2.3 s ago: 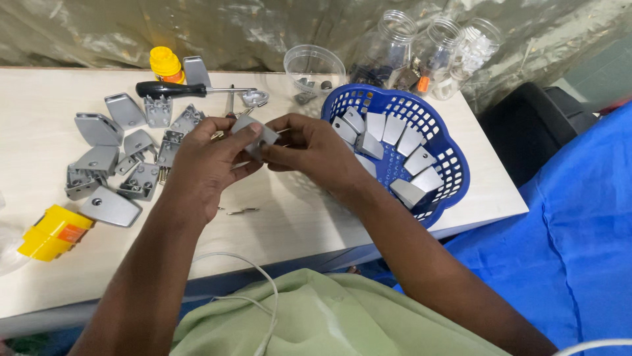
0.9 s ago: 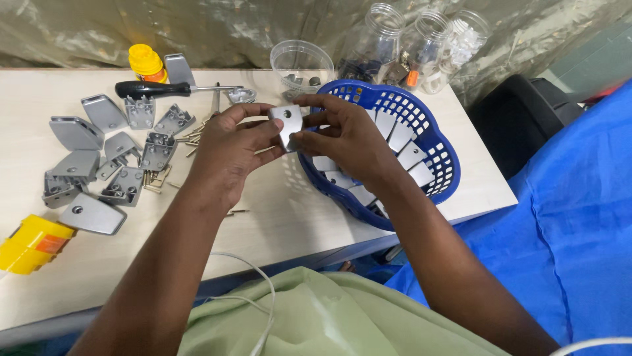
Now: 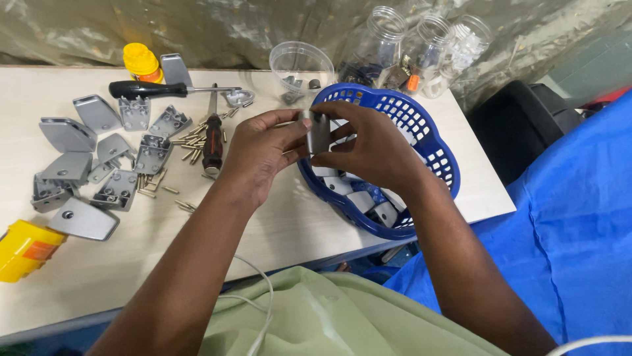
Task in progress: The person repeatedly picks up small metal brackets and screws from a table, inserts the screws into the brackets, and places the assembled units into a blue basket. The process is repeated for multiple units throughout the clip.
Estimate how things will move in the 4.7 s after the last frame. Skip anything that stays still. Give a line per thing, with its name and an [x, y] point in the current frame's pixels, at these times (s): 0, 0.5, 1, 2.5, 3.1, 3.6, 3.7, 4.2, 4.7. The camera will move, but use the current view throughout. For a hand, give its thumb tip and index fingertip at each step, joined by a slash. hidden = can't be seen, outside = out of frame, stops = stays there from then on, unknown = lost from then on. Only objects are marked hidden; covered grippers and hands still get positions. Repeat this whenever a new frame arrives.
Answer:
silver metal bracket: [316, 133] [314, 129] [319, 129] [390, 157] [388, 158] [389, 157] [389, 157] [389, 159] [370, 162]
left hand: [306, 121]/[310, 117] [305, 119]/[309, 114] [308, 119]/[311, 115] [353, 127]/[350, 128] [351, 131]/[351, 129] [352, 132]/[352, 129] [352, 132]/[351, 129] [340, 123]/[341, 119] [183, 136]/[174, 126]
right hand: [314, 164]/[313, 111] [307, 160]/[315, 106] [316, 159]/[325, 114] [384, 174]/[396, 146] [384, 178]/[391, 148] [385, 176]/[394, 145] [385, 176]/[395, 145] [387, 154]/[396, 132] [267, 137]/[265, 125]

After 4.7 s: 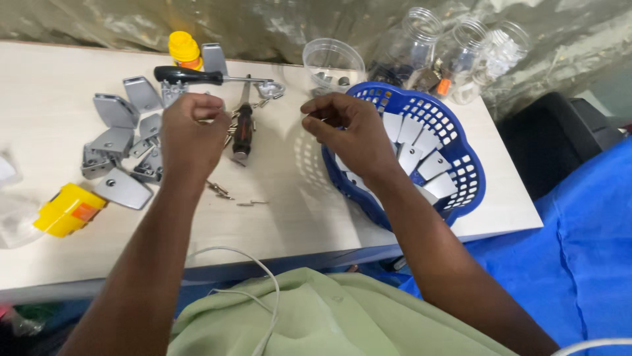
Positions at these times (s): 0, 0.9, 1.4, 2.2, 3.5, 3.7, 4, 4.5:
silver metal bracket: [151, 127] [164, 123] [351, 119] [353, 133] [361, 142] [370, 141] [385, 146] [417, 157]
left hand: [227, 117]/[220, 107] [178, 133]/[152, 119] [363, 139]/[349, 94] [348, 146]/[335, 106] [364, 126]/[362, 120] [378, 121]/[373, 117] [396, 133]/[386, 133] [430, 156]/[413, 160]
right hand: [307, 124]/[305, 113] [273, 145]/[269, 137] [383, 113]/[379, 109] [363, 136]/[358, 121] [381, 132]/[373, 121] [394, 129]/[385, 124] [409, 132]/[396, 127] [434, 170]/[421, 145]

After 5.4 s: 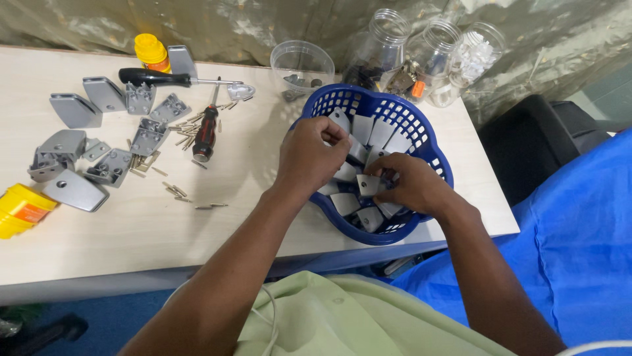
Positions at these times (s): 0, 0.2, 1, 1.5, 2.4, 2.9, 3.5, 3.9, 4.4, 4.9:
silver metal bracket: [149, 136] [149, 136] [149, 136] [149, 136] [149, 136] [149, 136] [145, 136] [139, 114] [178, 124] [206, 97]
left hand: [349, 140]/[343, 140] [349, 142]/[343, 142] [343, 145]/[336, 146] [329, 143]/[322, 139] [119, 136]/[109, 128] [94, 135]/[80, 124] [106, 129]/[100, 121] [131, 134]/[118, 112] [172, 134]/[165, 127] [188, 114]/[197, 108]
right hand: [377, 202]/[368, 175] [376, 204]/[367, 175] [376, 204]/[364, 176] [352, 179]/[347, 160] [156, 157]/[145, 140] [129, 138]/[138, 115] [135, 123]/[144, 118] [131, 109]/[145, 110] [161, 105]/[171, 114] [177, 96]/[199, 92]

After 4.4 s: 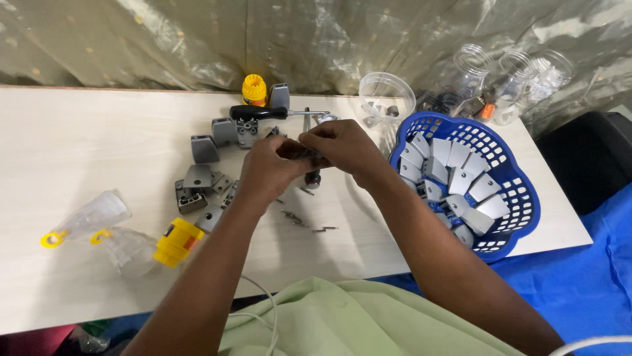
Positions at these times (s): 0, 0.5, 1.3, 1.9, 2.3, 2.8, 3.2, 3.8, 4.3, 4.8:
silver metal bracket: [302, 151] [334, 128] [429, 134] [419, 133] [421, 145] [422, 145] [422, 145] [414, 148] hidden hidden
left hand: [315, 163]/[300, 156] [330, 146]/[330, 139] [342, 147]/[340, 142] [333, 146]/[330, 142] [320, 146]/[318, 142] [285, 149]/[285, 144] [295, 151]/[295, 144] [303, 150]/[304, 144] [309, 151]/[309, 146] [303, 153]/[303, 148]
right hand: [305, 138]/[304, 144] [338, 133]/[338, 125] [427, 140]/[444, 128] [415, 147]/[431, 124] [411, 137]/[430, 111] [346, 126]/[351, 111] [419, 141]/[443, 131] [419, 166]/[419, 141] [405, 199]/[399, 155] [406, 194]/[403, 143]

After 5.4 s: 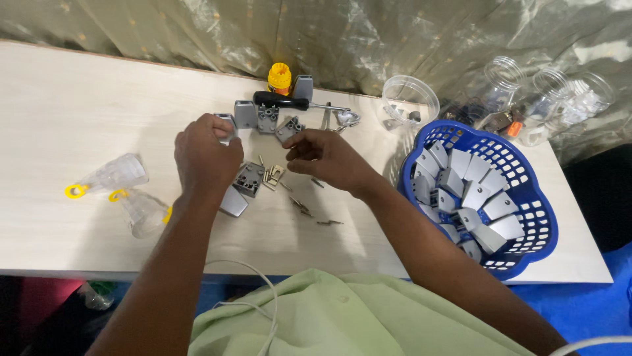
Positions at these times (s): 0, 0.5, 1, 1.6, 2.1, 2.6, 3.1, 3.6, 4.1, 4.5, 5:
silver metal bracket: [249, 178] [253, 179] [279, 141] [345, 156] [404, 159] [443, 197] [458, 231] [458, 234] stops
silver metal bracket: [221, 152] [220, 149] [247, 134] [323, 162] [378, 156] [399, 173] [401, 177] [400, 177] [398, 176] [413, 177] [441, 150]
left hand: [238, 143]/[227, 133] [228, 160]/[207, 153] [255, 120]/[245, 125] [349, 142]/[339, 146] [410, 165]/[388, 163] [425, 184]/[412, 183] [425, 176]/[414, 177] [424, 175]/[411, 177] [424, 174]/[412, 177] [417, 165]/[426, 164] [433, 143]/[434, 134]
right hand: [292, 167]/[287, 151] [249, 198]/[251, 175] [286, 140]/[284, 143] [363, 124]/[352, 145] [410, 180]/[407, 143] [456, 217]/[449, 188] [469, 248]/[452, 216] [472, 252]/[452, 217] [470, 254]/[454, 212] [466, 224]/[454, 194] [453, 166]/[446, 154]

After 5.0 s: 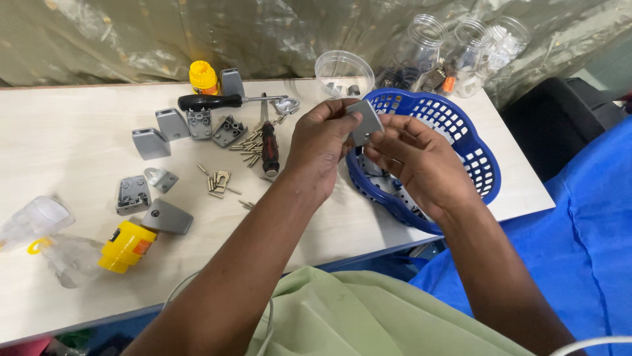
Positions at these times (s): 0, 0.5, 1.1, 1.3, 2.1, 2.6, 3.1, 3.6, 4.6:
silver metal bracket: [364, 122] [386, 142] [447, 138] [457, 126] [391, 136] [396, 139] [395, 148] [394, 147] hidden
left hand: [358, 116]/[358, 106] [383, 145]/[376, 141] [428, 158]/[425, 147] [400, 145]/[404, 135] [377, 140]/[374, 132] [396, 174]/[394, 154] [387, 169]/[388, 161] [386, 170]/[391, 154] [280, 143]/[263, 138]
right hand: [380, 136]/[373, 124] [411, 145]/[401, 150] [457, 144]/[449, 141] [460, 136]/[454, 122] [391, 154]/[390, 128] [397, 149]/[391, 135] [402, 152]/[393, 137] [401, 151]/[393, 137] [332, 116]/[330, 103]

